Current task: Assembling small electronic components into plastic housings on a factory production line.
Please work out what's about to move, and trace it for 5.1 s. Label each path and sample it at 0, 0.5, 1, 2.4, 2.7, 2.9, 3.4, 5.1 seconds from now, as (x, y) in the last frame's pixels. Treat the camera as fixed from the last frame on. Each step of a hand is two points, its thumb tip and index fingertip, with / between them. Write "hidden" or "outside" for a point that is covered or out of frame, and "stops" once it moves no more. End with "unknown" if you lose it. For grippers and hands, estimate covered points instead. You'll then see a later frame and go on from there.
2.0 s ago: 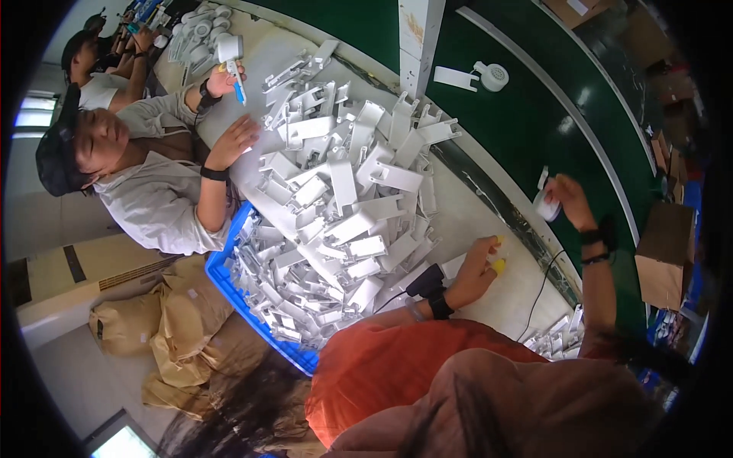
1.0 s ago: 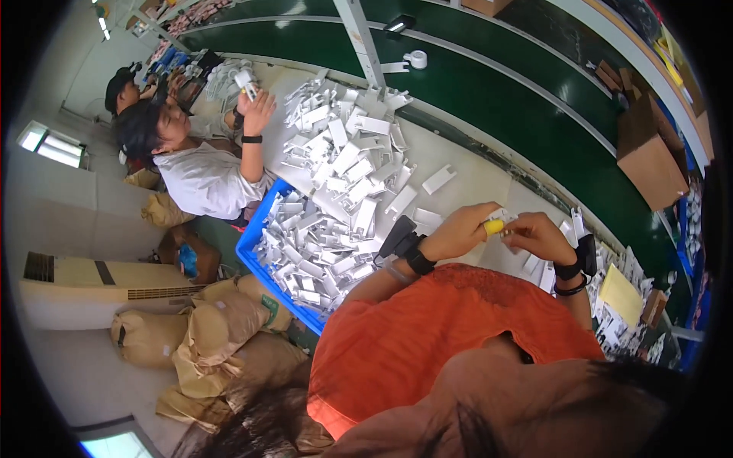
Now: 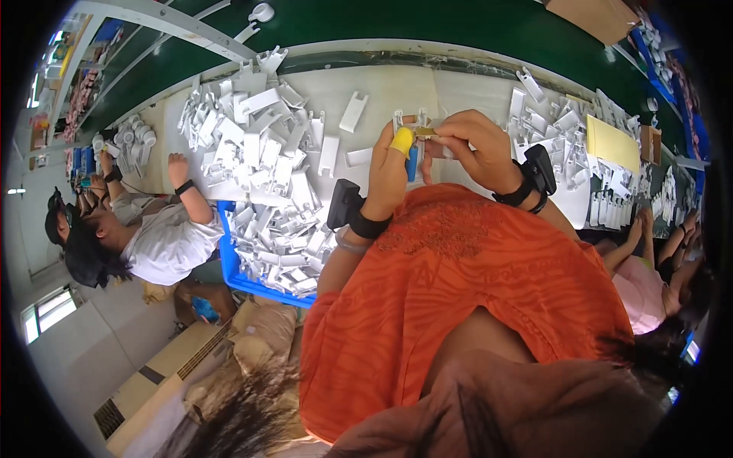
white handheld fan with blue battery: (421, 140) (419, 145) (421, 146) (427, 151) (422, 157) (408, 142) (406, 140) (427, 131)
left hand: (406, 132)/(423, 121) (414, 156)/(414, 124) (421, 158)/(421, 131) (425, 150)/(431, 133) (412, 141)/(423, 133) (392, 135)/(405, 124) (375, 115)/(397, 110) (391, 126)/(400, 116)
right hand: (445, 138)/(440, 129) (439, 144)/(433, 138) (438, 147)/(432, 139) (438, 151)/(438, 143) (430, 149)/(431, 143) (417, 147)/(419, 116) (424, 156)/(416, 113) (460, 113)/(438, 123)

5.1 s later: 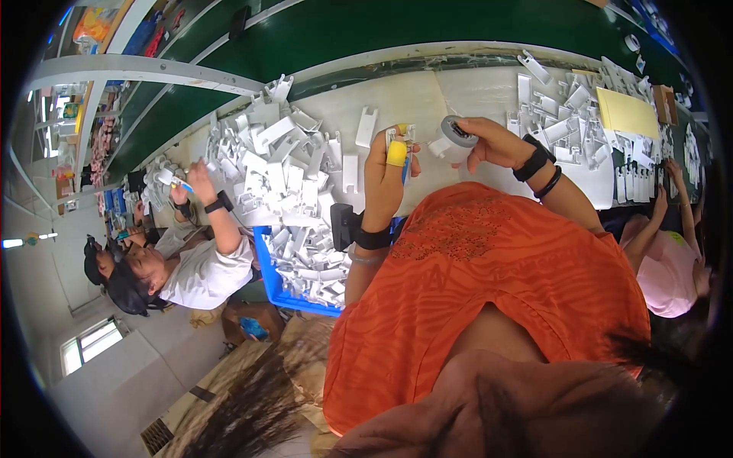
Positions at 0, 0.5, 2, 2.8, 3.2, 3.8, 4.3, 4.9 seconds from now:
white handheld fan with blue battery: (433, 140) (438, 146) (451, 131) (454, 136) stops
left hand: (395, 142)/(404, 130) (406, 149)/(404, 128) (431, 151)/(425, 138) (426, 155)/(429, 141) (425, 153)/(429, 142) (428, 157)/(425, 146) (428, 151)/(427, 144) (426, 159)/(425, 148)
right hand: (462, 115)/(444, 127) (467, 121)/(438, 146) (472, 113)/(455, 89) (475, 130)/(459, 96) (472, 141)/(459, 100) (471, 159)/(458, 112) (481, 160)/(461, 114) (470, 126)/(453, 102)

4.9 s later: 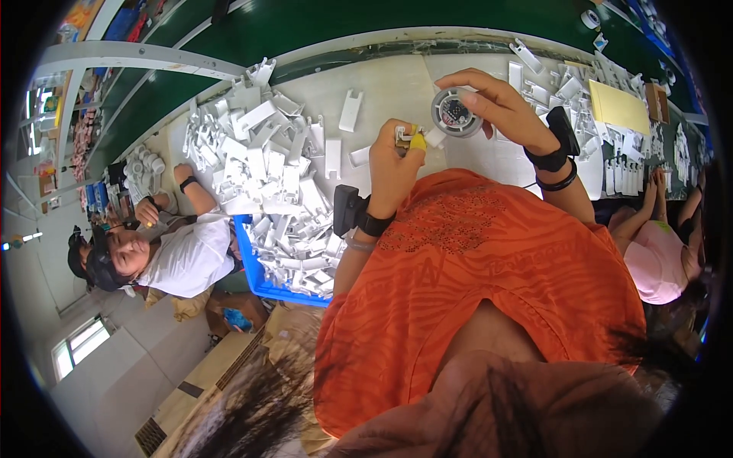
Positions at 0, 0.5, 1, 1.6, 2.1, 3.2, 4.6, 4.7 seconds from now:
white handheld fan with blue battery: (440, 124) (438, 119) (431, 122) (429, 124) (422, 121) (315, 148) (357, 133) (358, 133)
white plastic handle cover: (361, 156) (361, 156) (361, 156) (361, 156) (361, 156) (361, 156) (424, 157) (424, 157)
left hand: (414, 144)/(412, 133) (421, 153)/(423, 136) (425, 154)/(426, 139) (432, 155)/(429, 135) (427, 144)/(427, 138) (289, 157)/(301, 137) (328, 137)/(345, 122) (330, 135)/(346, 121)
right hand: (462, 110)/(444, 85) (449, 138)/(426, 80) (456, 140)/(420, 80) (445, 138)/(418, 91) (427, 130)/(418, 93) (420, 126)/(418, 119) (438, 168)/(426, 149) (439, 167)/(427, 149)

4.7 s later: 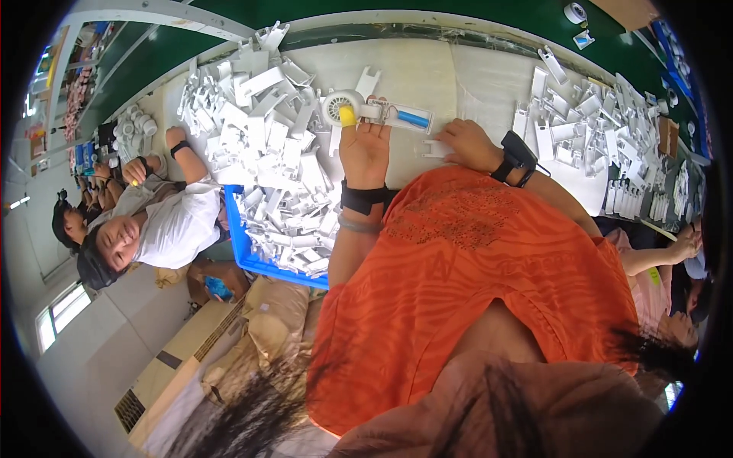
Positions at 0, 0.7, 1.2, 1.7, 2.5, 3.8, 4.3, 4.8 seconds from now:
white handheld fan with blue battery: (373, 113) (381, 111) (396, 105) (398, 106) (391, 93) outside outside outside
white plastic handle cover: (439, 149) (454, 139) (435, 115) (416, 114) (419, 102) (345, 11) outside outside
white handheld fan with blue battery: (578, 24) (578, 24) (578, 24) (578, 24) (578, 24) (578, 24) (578, 24) outside
left hand: (343, 112)/(362, 99) (349, 110)/(369, 96) (370, 105)/(379, 95) (391, 107)/(384, 96) (388, 98)/(381, 86) outside outside (429, 86)/(425, 68)
right hand: (448, 160)/(439, 139) (457, 153)/(459, 129) (433, 127)/(432, 96) (420, 132)/(418, 100) (435, 99)/(429, 115) (477, 117)/(472, 111) (542, 13)/(536, 5) (521, 4)/(520, 1)

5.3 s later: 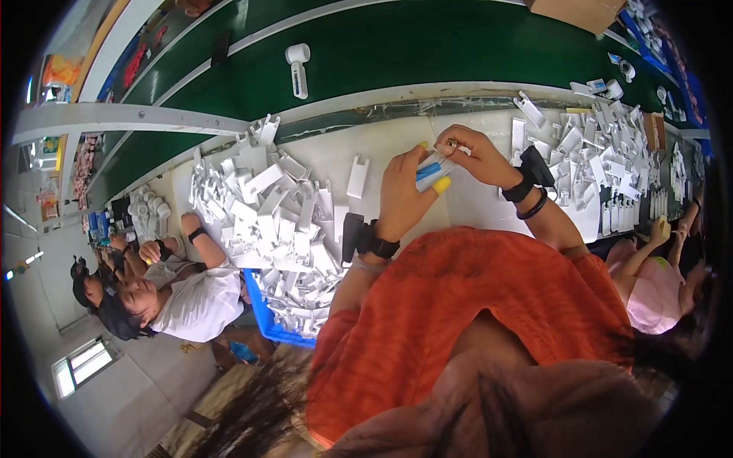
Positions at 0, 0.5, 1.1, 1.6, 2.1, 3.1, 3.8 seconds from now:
white handheld fan with blue battery: (436, 168) (446, 236) (436, 243) (427, 229) (435, 226) (436, 219) (436, 211)
left hand: (441, 183)/(421, 147) (448, 213)/(447, 192) (420, 218)/(409, 195) (421, 224)/(411, 198) (424, 221)/(430, 201) (433, 221)/(439, 207) (431, 212)/(436, 204)
right hand: (445, 154)/(442, 148) (443, 195)/(439, 186) (448, 218)/(437, 222) (446, 219)/(453, 212) (452, 218)/(447, 218) (451, 216)/(448, 214) (452, 212)/(447, 210)

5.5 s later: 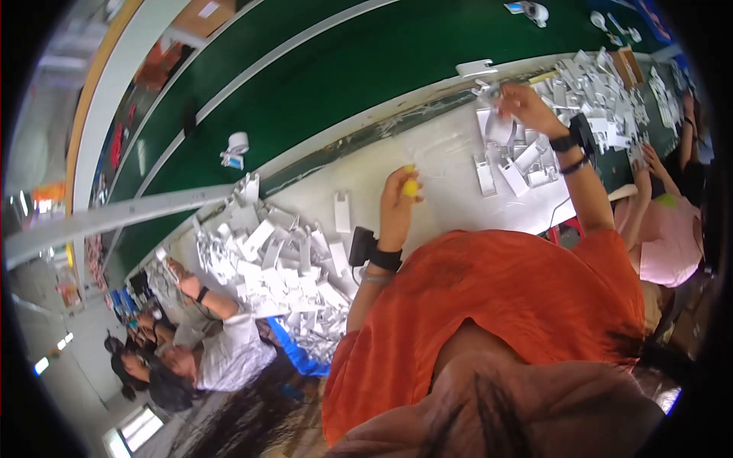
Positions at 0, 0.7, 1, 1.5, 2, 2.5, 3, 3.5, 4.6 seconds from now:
white handheld fan with blue battery: (495, 117) (403, 291) (402, 271) (409, 275) (410, 267) (409, 255) (410, 244) (414, 232) (267, 108)
white handheld fan with blue battery: (529, 11) (529, 11) (529, 11) (529, 11) (529, 11) (529, 11) (529, 11) (529, 11) (488, 15)
left hand: (413, 186)/(410, 168) (426, 245)/(409, 220) (410, 228)/(410, 212) (412, 238)/(404, 207) (416, 247)/(406, 216) (421, 243)/(409, 213) (418, 239)/(412, 210) (415, 229)/(416, 206) (301, 149)/(308, 140)
right hand: (496, 103)/(502, 108) (445, 239)/(433, 240) (439, 208)/(425, 203) (433, 230)/(423, 227) (433, 234)/(427, 236) (434, 229)/(425, 232) (432, 225)/(426, 227) (431, 223)/(424, 225) (480, 42)/(480, 39)

